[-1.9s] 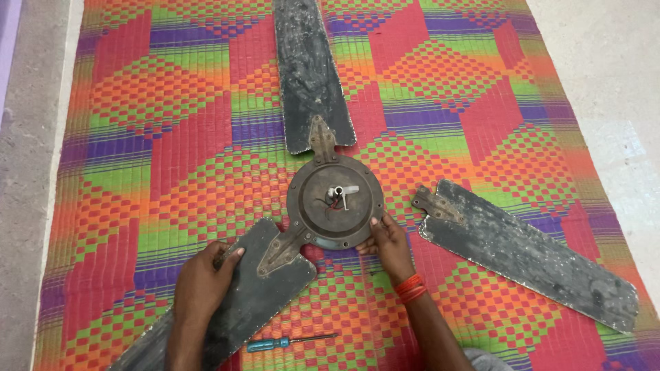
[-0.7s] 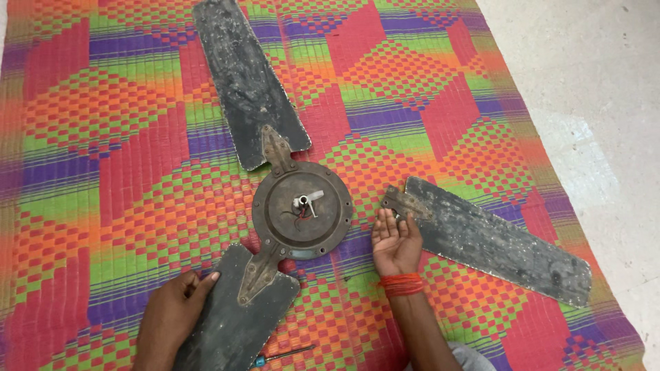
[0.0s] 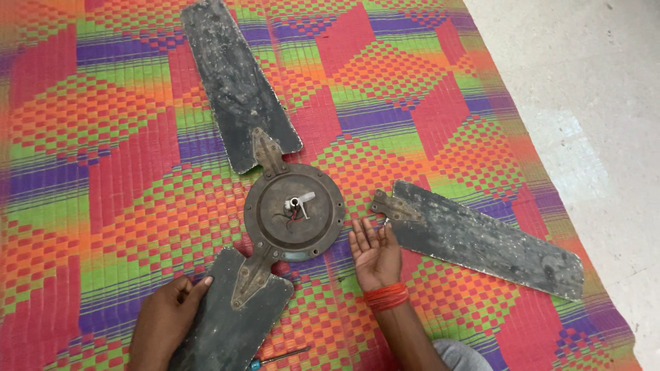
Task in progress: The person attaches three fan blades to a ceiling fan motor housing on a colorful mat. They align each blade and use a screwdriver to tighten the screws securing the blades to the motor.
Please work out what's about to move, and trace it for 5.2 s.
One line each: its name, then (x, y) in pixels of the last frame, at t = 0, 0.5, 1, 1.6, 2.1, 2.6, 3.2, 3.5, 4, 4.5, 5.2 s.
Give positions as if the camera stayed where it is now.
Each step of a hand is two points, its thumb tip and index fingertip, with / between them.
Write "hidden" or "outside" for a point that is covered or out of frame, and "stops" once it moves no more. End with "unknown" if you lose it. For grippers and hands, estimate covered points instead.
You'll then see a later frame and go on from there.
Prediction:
dark grey fan blade with bracket: (481, 238) (481, 242) (478, 241) (455, 241) (447, 243) (446, 244) (444, 243) (440, 227) stops
right hand: (389, 222)/(379, 228) (407, 220)/(390, 216) (400, 215)/(391, 215) (371, 230)/(368, 227) (351, 231)/(339, 229) (351, 234)/(353, 200) (349, 228)/(348, 219) (353, 228)/(351, 221) stops

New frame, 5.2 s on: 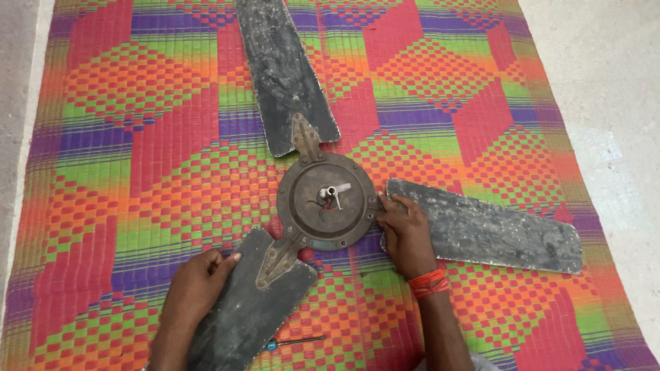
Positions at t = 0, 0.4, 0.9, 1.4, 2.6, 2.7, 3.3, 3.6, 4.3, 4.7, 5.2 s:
dark grey fan blade with bracket: (476, 228) (477, 227) (477, 226) (475, 226) (475, 227) (476, 227) (476, 227) (476, 228) (471, 223) (472, 226) (490, 221)
right hand: (383, 224)/(379, 218) (383, 223)/(379, 217) (383, 223)/(379, 218) (382, 225)/(378, 214) (382, 224)/(379, 214) (382, 225)/(378, 214) (383, 224)/(377, 222) (380, 225)/(379, 217) (507, 246)/(511, 262) (465, 249)/(460, 244) (469, 244)/(481, 243)

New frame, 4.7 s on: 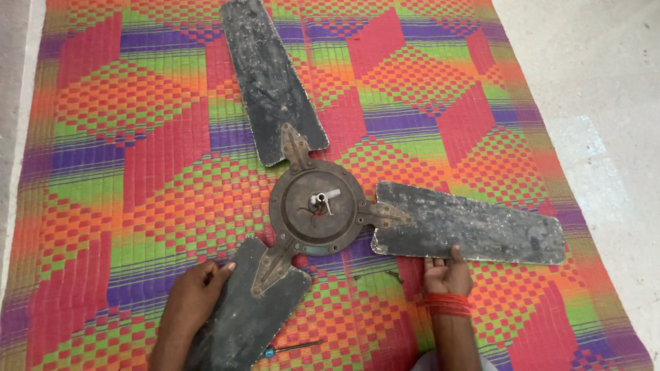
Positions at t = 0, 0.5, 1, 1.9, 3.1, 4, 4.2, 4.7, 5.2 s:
dark grey fan blade with bracket: (463, 224) (479, 218) (476, 218) (462, 216) stops
right hand: (458, 246)/(453, 241) (461, 241)/(473, 239) (460, 239)/(471, 237) (415, 218)/(426, 201) (374, 226)/(370, 217) (385, 243)/(387, 232) (384, 262)/(384, 254) (410, 287)/(419, 289) (372, 277)/(372, 276)

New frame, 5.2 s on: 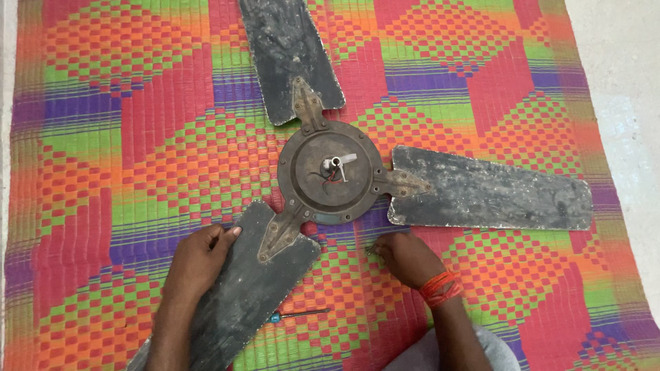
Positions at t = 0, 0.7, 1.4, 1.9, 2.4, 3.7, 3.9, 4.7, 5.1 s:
small dark screw: hidden (362, 247) (375, 249) (357, 240) (357, 233) (380, 172) stops
right hand: (380, 249)/(379, 248) (362, 249)/(365, 251) (358, 249)/(360, 245) (356, 253)/(361, 245) (361, 239)/(360, 235) (385, 177)/(388, 170) stops

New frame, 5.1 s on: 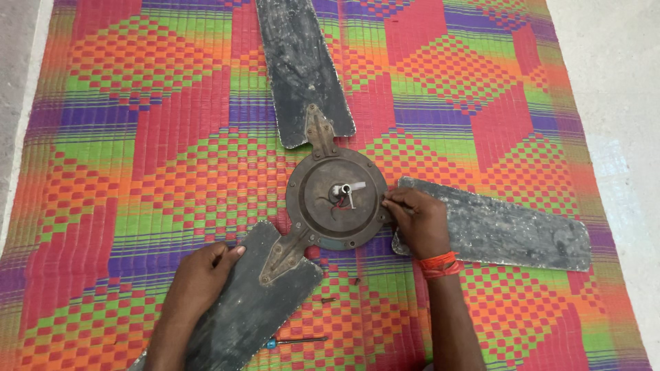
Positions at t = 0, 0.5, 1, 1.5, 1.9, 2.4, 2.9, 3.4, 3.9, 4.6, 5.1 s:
small dark screw: (357, 280) (357, 280) (357, 280) (357, 280) (357, 280) (379, 249) (405, 213) (386, 217) stops
right hand: (387, 204)/(391, 196) (386, 202)/(392, 198) (386, 202)/(392, 199) (387, 202)/(392, 196) (393, 221)/(399, 213) (351, 274)/(358, 268) (417, 218)/(408, 210) (391, 221)/(389, 213) (387, 223)/(388, 213) (387, 223)/(388, 215) (381, 222)/(389, 217)

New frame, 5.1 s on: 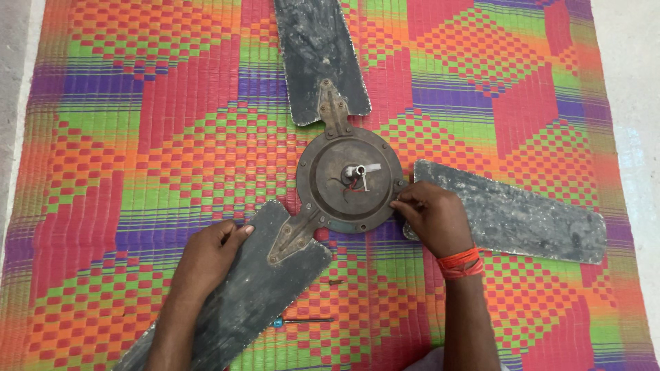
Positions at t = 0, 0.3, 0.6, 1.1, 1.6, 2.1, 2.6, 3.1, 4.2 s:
blue-handled screwdriver: (289, 322) (289, 322) (289, 322) (289, 322) (289, 322) (289, 322) (289, 322) (290, 335) (465, 168)
left hand: (249, 228)/(227, 249) (249, 229)/(227, 249) (249, 229)/(227, 248) (250, 229)/(227, 252) (249, 228)/(225, 249) (248, 230)/(225, 252) (250, 226)/(229, 244) (250, 226)/(238, 235) (240, 224)/(228, 203)
right hand: (394, 204)/(402, 199) (393, 209)/(406, 198) (398, 205)/(401, 197) (396, 207)/(399, 199) (397, 208)/(397, 200) (390, 205)/(400, 200) (358, 236)/(369, 229) (305, 336)/(303, 329) (444, 179)/(528, 159)

